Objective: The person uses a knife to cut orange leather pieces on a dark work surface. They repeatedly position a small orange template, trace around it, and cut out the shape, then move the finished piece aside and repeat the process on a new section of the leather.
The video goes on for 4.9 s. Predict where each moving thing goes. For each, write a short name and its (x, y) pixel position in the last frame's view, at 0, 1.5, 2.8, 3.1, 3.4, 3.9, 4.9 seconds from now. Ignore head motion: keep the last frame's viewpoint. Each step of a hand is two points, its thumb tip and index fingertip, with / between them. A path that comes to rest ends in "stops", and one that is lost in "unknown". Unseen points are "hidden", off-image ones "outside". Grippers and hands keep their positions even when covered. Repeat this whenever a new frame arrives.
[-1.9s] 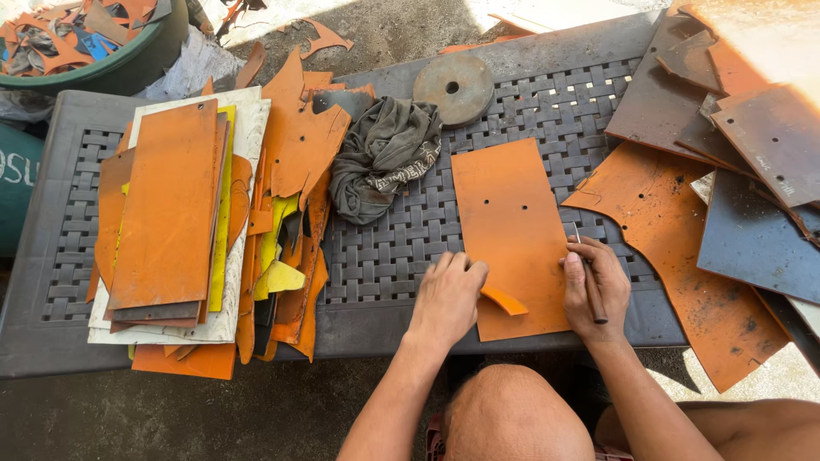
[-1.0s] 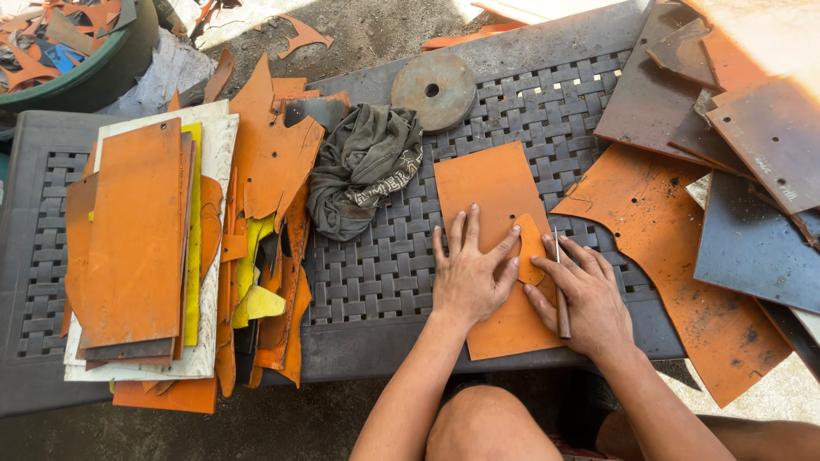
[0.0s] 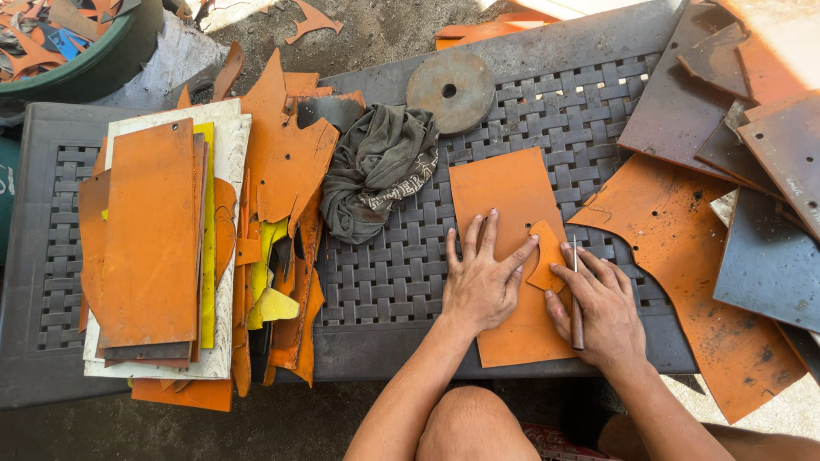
pointed scribing knife with brown handle: (577, 297) (575, 297) (645, 259) (612, 230) (615, 229) (603, 313) (571, 336)
left hand: (518, 268)/(536, 241) (543, 290)/(539, 245) (543, 266)/(541, 244) (538, 272)/(542, 245) (534, 274)/(543, 250) (536, 271)/(535, 240) (545, 264)/(547, 261)
right hand: (549, 296)/(557, 266) (547, 298)/(556, 267) (622, 225)/(594, 222) (588, 207)/(568, 221) (588, 205)/(567, 220) (579, 277)/(587, 294) (545, 304)/(550, 316)

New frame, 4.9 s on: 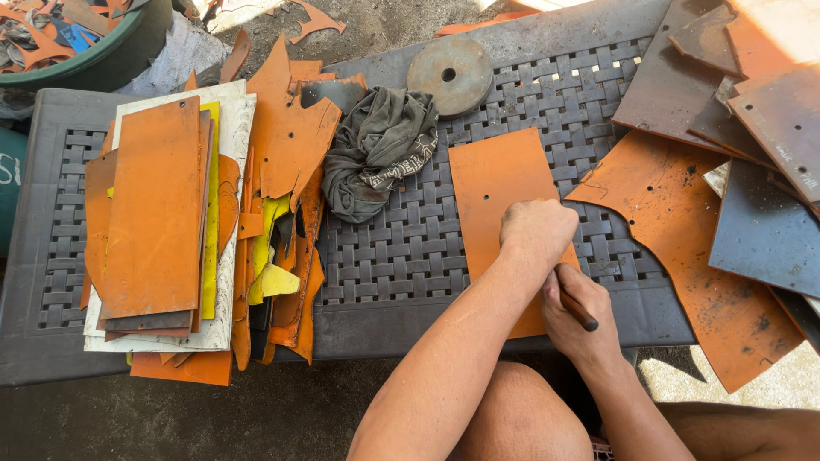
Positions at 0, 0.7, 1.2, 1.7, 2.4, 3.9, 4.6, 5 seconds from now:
small curved orange template: hidden (546, 253) (546, 252) (541, 257) (543, 245) (484, 285) (475, 288) (448, 291)
rectangular orange sheet with two holes: (512, 230) (512, 230) (512, 230) (512, 230) (512, 230) (513, 228) (507, 218) (485, 235)
pointed scribing knife with brown handle: (571, 305) (553, 190) (537, 205) (500, 219) (529, 166) (586, 296) (587, 310) (574, 341)
left hand: (545, 239)/(547, 237) (590, 277)/(581, 271) (572, 278)/(574, 268) (586, 281)/(577, 268) (577, 274)/(563, 261) (498, 323)/(465, 298) (457, 293)/(451, 259) (460, 311)/(439, 280)
right hand: (545, 273)/(551, 287) (515, 192)/(531, 219) (508, 213)/(530, 234) (478, 215)/(498, 213) (506, 171)/(527, 194) (546, 332)/(579, 296) (535, 322)/(577, 268) (535, 340)/(563, 338)

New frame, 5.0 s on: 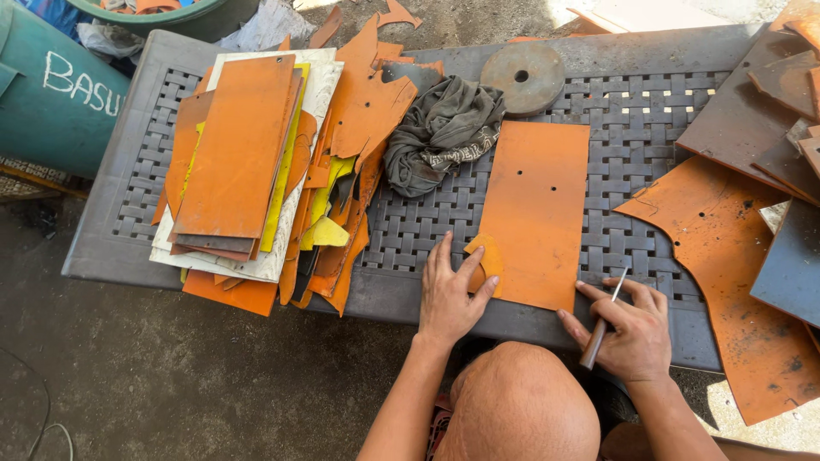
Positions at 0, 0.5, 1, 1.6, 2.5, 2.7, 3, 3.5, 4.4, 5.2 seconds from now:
small curved orange template: (487, 260) (471, 268) (470, 263) (473, 262) (470, 263) (470, 264) (471, 265) (474, 267) (471, 266) (470, 261)
rectangular orange sheet with two holes: (532, 214) (515, 212) stops
pointed scribing knife with brown handle: (602, 323) (518, 281) (510, 284) stops
left hand: (496, 280)/(479, 250) (483, 283)/(466, 257) (476, 282)/(469, 258) (475, 285)/(472, 262) (478, 286)/(471, 263) (478, 286)/(471, 263) (469, 283)/(472, 262) (467, 282)/(471, 262) (480, 290)/(468, 262) (482, 287)/(472, 267)
right hand: (564, 317)/(592, 319) (491, 310)/(494, 263) (483, 299)/(485, 265) stops

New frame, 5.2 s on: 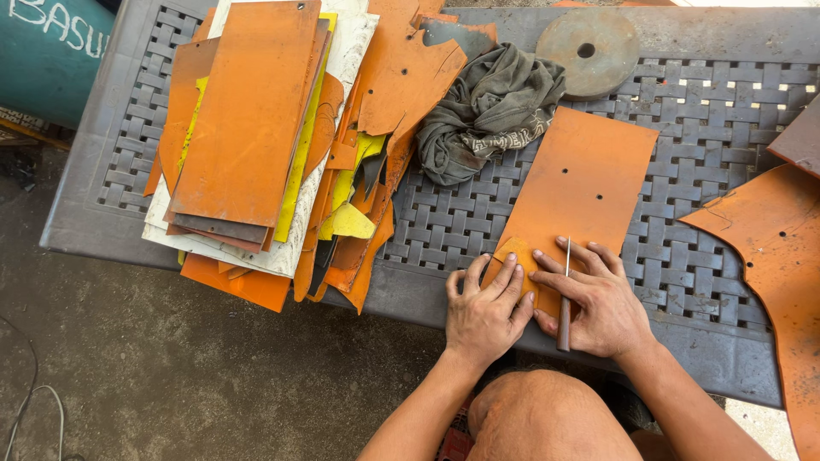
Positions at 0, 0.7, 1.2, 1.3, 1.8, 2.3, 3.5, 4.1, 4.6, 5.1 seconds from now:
small curved orange template: (519, 266) (524, 268) (525, 266) (525, 268) (526, 265) hidden (511, 248) (534, 296) (533, 299) (530, 281)
pointed scribing knife with brown handle: (565, 298) (621, 231) (569, 201) (569, 205) (585, 282) (595, 371) (709, 345) (531, 244) (524, 250) (518, 208)
left hand: (530, 298)/(519, 273) (515, 297)/(515, 271) (506, 292)/(513, 269) (506, 293)/(513, 268) (516, 284)/(512, 276) (530, 277)/(528, 279) (545, 287)/(551, 280) (582, 311)/(566, 300) (580, 314)/(563, 301) (575, 315)/(557, 300)
right hand: (535, 316)/(535, 275) (612, 203)/(569, 214) (537, 193)/(533, 223) (536, 195)/(532, 225) (556, 254)/(556, 270) (566, 336)/(557, 330) (668, 291)/(640, 284) (499, 258)/(521, 277) (501, 267)/(528, 279) (489, 223)/(501, 236)

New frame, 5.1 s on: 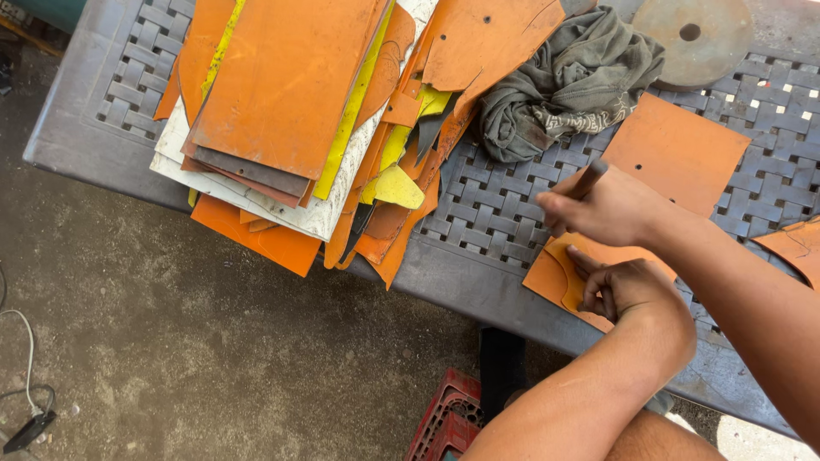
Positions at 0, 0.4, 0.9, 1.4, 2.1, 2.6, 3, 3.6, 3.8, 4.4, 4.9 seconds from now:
small curved orange template: (570, 273) (572, 279) (569, 271) (580, 253) (562, 268) (577, 266) (616, 270) stops
rectangular orange sheet with two holes: (641, 215) (641, 215) (641, 215) (641, 215) (641, 215) (646, 197) stops
pointed scribing knife with brown handle: (579, 192) (590, 193) (579, 179) (757, 308) (683, 316) (697, 311) (672, 327) (670, 324) stops
left hand: (617, 316)/(598, 297) (605, 310)/(591, 291) (592, 308)/(583, 280) (599, 322)/(581, 311) (532, 269)/(537, 229) (559, 294)/(565, 246) (620, 305)/(608, 253) (610, 301)/(607, 253) (612, 302)/(605, 252) (598, 287)/(601, 254) (615, 299)/(604, 255)
right hand: (543, 205)/(551, 221) (558, 195)/(562, 219) (560, 195)/(582, 210) (711, 278)/(720, 262) (631, 313)/(672, 286) (661, 292)/(680, 273) (628, 319)/(649, 295) (627, 319)/(649, 301) stops

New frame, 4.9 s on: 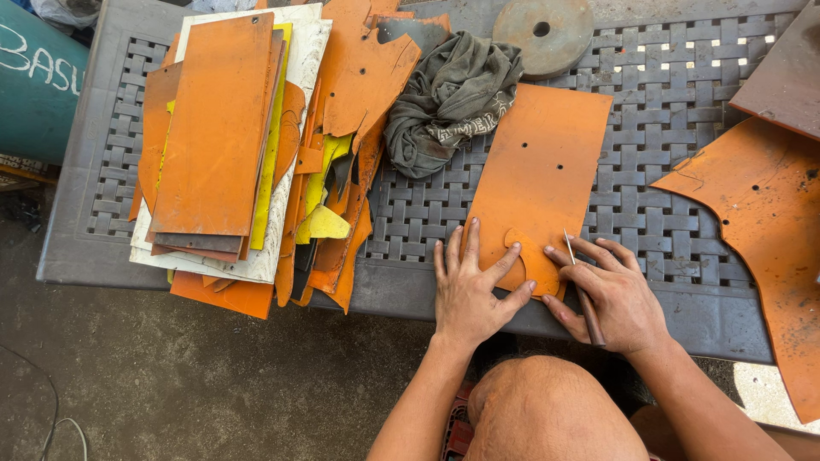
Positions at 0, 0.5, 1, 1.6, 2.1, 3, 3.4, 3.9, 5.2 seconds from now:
small curved orange template: (532, 262) (537, 261) (534, 261) (535, 260) (535, 263) (534, 257) (538, 260) (519, 241) (510, 250)
pointed scribing knife with brown handle: (583, 293) (585, 295) (583, 293) (582, 294) (597, 291) (572, 212) (600, 285) (644, 345) (725, 295)
left hand: (534, 287)/(519, 250) (533, 286)/(524, 255) (533, 287)/(524, 256) (530, 285)/(523, 255) (524, 287)/(522, 257) (522, 290)/(519, 266) (523, 286)/(520, 272) (530, 271)/(527, 276) (554, 280)/(556, 275)
right hand: (547, 300)/(564, 280) (549, 301)/(562, 276) (547, 299)/(564, 281) (547, 300)/(563, 280) (562, 277)/(573, 272) (540, 203)/(533, 224) (569, 261)/(581, 280) (606, 306)/(584, 315) (663, 241)/(661, 264)

